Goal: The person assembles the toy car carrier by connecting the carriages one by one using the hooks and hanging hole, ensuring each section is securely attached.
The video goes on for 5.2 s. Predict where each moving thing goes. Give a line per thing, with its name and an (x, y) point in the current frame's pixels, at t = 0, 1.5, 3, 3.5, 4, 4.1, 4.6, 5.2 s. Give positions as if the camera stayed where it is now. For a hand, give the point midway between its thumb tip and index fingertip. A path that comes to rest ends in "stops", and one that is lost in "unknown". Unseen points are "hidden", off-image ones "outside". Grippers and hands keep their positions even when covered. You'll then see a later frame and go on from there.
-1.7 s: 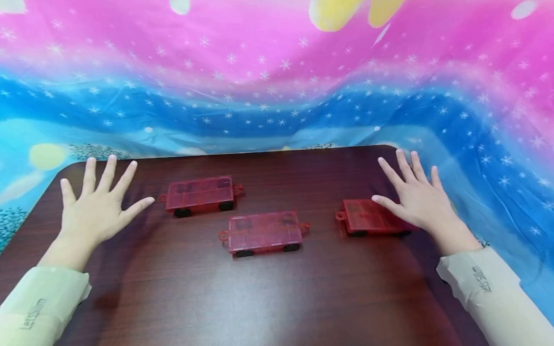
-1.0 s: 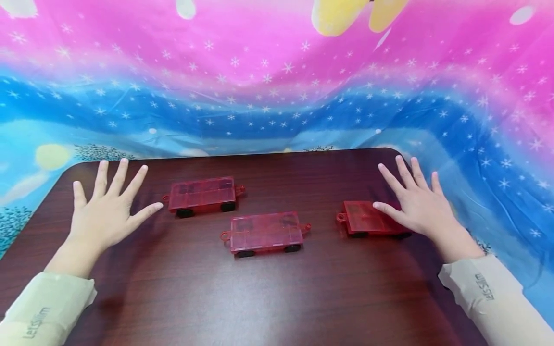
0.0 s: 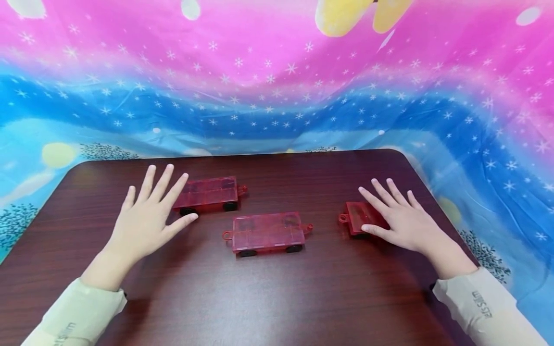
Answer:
translucent red toy carriage: (379, 219) (379, 219) (363, 220) (352, 223) (349, 224) stops
left hand: (192, 196) (253, 234) stops
right hand: (365, 209) (360, 222) (341, 224) (330, 227) (327, 227) stops

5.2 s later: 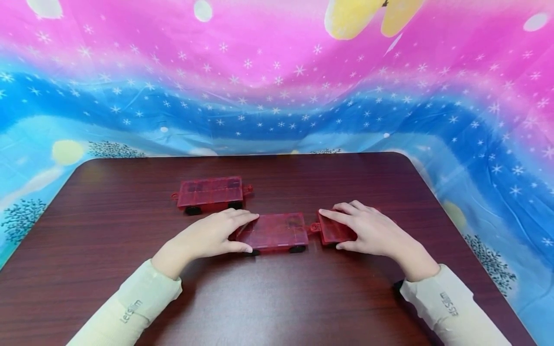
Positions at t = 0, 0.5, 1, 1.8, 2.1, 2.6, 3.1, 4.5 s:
translucent red toy carriage: (210, 194) (210, 194) (210, 194) (210, 194) (210, 194) (211, 193) (211, 194) (200, 202)
right hand: (331, 230) (331, 232) (333, 229) (295, 223) (281, 229) (269, 237) (270, 237) (276, 237)

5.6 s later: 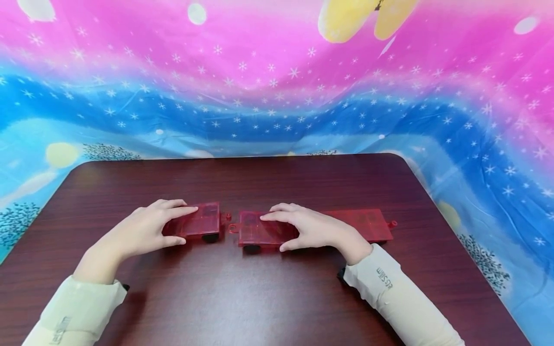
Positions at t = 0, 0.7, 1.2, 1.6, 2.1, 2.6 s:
translucent red toy carriage: (185, 222) (183, 232) (187, 235) stops
left hand: (192, 227) (190, 237) (194, 239) stops

